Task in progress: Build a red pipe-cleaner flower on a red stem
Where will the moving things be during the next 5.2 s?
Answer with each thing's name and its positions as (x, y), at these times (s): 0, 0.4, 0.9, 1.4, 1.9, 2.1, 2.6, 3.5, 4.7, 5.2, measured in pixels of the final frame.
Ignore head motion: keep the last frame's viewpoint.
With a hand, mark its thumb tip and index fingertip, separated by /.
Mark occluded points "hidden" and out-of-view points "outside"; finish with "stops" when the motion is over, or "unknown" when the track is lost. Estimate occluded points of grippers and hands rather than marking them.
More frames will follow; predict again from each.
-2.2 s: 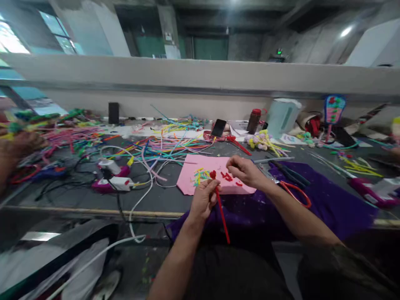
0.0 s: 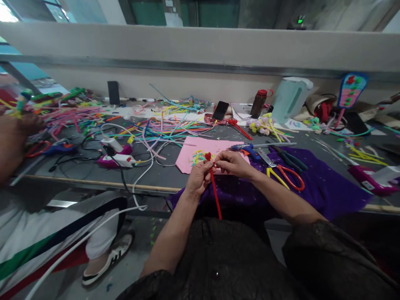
red pipe-cleaner flower with stem: (214, 185) (211, 187) (211, 187) (214, 186) (217, 186) (225, 187) (227, 190) (216, 189) stops
blue hot glue gun: (246, 150) (246, 150) (246, 150) (245, 147) (245, 144) (245, 144) (253, 140) (243, 142) (244, 156) (240, 165)
left hand: (214, 162)/(214, 168) (213, 163)/(212, 167) (213, 163)/(213, 166) (215, 164)/(213, 167) (217, 163)/(217, 168) (226, 167)/(227, 172) (230, 170)/(229, 174) (210, 163)/(214, 166) (213, 163)/(214, 167) (215, 164)/(216, 166)
right hand: (216, 164)/(216, 166) (216, 165)/(217, 166) (217, 165)/(215, 166) (252, 152)/(256, 151) (253, 149)/(255, 150) (253, 149)/(255, 150) (259, 143)/(260, 145) (246, 162)/(246, 152) (242, 174)/(240, 174) (241, 179)/(239, 181)

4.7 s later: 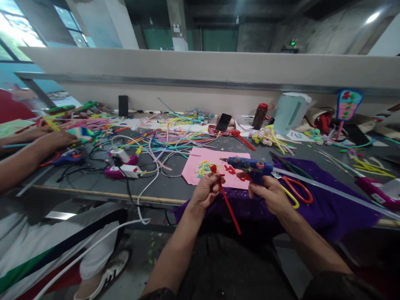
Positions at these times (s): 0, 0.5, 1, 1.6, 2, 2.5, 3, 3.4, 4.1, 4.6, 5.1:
red pipe-cleaner flower with stem: (226, 199) (227, 200) (226, 201) (226, 201) (226, 201) (226, 202) (225, 200) (225, 202) (216, 201) (208, 199) (208, 198)
blue hot glue gun: (251, 167) (246, 176) (244, 177) (246, 178) (245, 179) (256, 151) (235, 150) (230, 156) (222, 156) stops
small red pipe-cleaner petal: (223, 180) (223, 180) (224, 181) (223, 182) (223, 182) (224, 179) (223, 178) (223, 180) (222, 177) (230, 168) (227, 171)
left hand: (220, 174)/(221, 178) (222, 176)/(223, 177) (222, 176)/(224, 178) (222, 176)/(223, 178) (222, 176)/(223, 179) (223, 176)/(221, 180) (222, 176)/(221, 179) (222, 176)/(221, 178) (220, 176)/(223, 181) (224, 177)/(228, 182) (225, 177)/(229, 183)
right hand: (250, 186)/(248, 185) (249, 190)/(246, 193) (247, 190)/(247, 193) (248, 190)/(248, 192) (248, 192)/(247, 191) (257, 162)/(261, 174) (239, 153)/(241, 160) (237, 156)/(238, 156) (227, 176)/(227, 177) (235, 167)/(233, 169) (232, 172)/(230, 172)

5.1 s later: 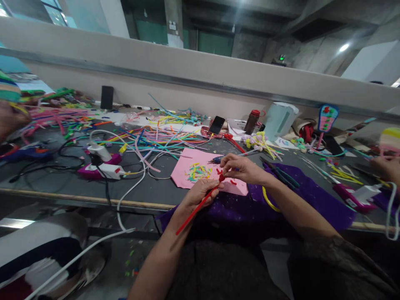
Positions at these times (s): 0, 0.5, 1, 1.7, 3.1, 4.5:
red pipe-cleaner flower with stem: (200, 204) (200, 204) (200, 203) (213, 206) (218, 200) (219, 201)
left hand: (219, 181)/(223, 188) (220, 182)/(223, 188) (221, 182)/(224, 188) (218, 181)/(219, 184) (215, 180)/(216, 178) (215, 181)/(216, 178)
right hand: (226, 176)/(224, 177) (224, 176)/(222, 178) (225, 177)/(223, 179) (226, 183)/(223, 183) (215, 190)/(215, 194) (215, 192)/(217, 196)

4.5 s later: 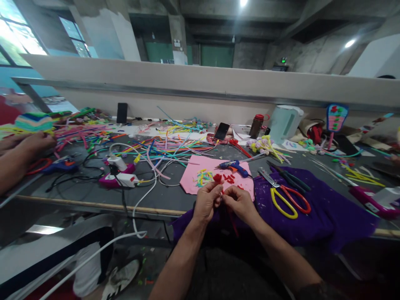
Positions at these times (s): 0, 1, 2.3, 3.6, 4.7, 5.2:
red pipe-cleaner flower with stem: (227, 206) (235, 208) (226, 208) (217, 202) stops
blue hot glue gun: (234, 167) (234, 167) (235, 163) (259, 152) (245, 180) (243, 181)
left hand: (223, 186)/(223, 183) (221, 185)/(223, 193) (234, 190)/(234, 194) (218, 182)/(221, 187) stops
right hand: (223, 197)/(225, 200) (229, 194)/(227, 198) (243, 167)/(243, 168) (261, 174)/(258, 165) (248, 190)/(247, 181) (246, 191)/(245, 183)

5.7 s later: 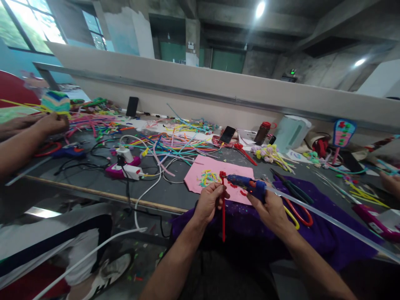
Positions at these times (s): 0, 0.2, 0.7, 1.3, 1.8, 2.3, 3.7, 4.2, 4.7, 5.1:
blue hot glue gun: (249, 184) (248, 184) (249, 185) (249, 186) (260, 174) (242, 167) (242, 171) stops
small red pipe-cleaner petal: (227, 195) (227, 195) (228, 195) (227, 196) (226, 192) (227, 193) (228, 187) (228, 185) (228, 190) (228, 191)
right hand: (251, 196)/(250, 186) (250, 196)/(250, 185) (250, 197)/(250, 188) (251, 197)/(251, 190) (259, 185)/(260, 179) (243, 170)/(244, 173) (236, 179)/(233, 178) (232, 187)/(230, 182) (232, 188)/(227, 190) (231, 187)/(229, 191)

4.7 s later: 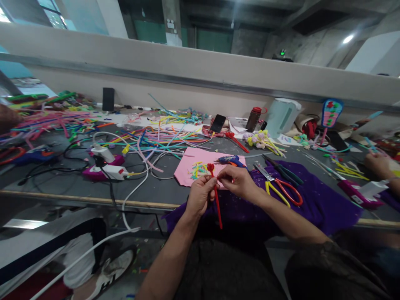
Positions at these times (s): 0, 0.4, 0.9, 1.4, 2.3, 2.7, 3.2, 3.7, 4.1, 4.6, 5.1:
red pipe-cleaner flower with stem: (217, 197) (218, 198) (217, 199) (217, 200) (214, 204) (215, 203) (211, 203) (211, 204) stops
small red pipe-cleaner petal: (219, 182) (219, 183) (220, 180) (220, 180) (219, 181) (220, 179) (227, 171) stops
left hand: (217, 178)/(214, 182) (218, 180)/(216, 182) (219, 180)/(217, 185) (220, 181)/(216, 184) (220, 185)/(217, 187) (218, 181)/(217, 185) (221, 181)/(222, 186) (227, 184)/(228, 190) stops
right hand: (222, 180)/(218, 181) (221, 178)/(220, 183) (221, 182)/(222, 183) (221, 180)/(223, 184) (222, 184)/(222, 185) (224, 179)/(222, 176) (232, 171)/(230, 173) (232, 171)/(231, 174) (232, 174)/(231, 176) (231, 175)/(231, 179) (232, 176)/(231, 180)

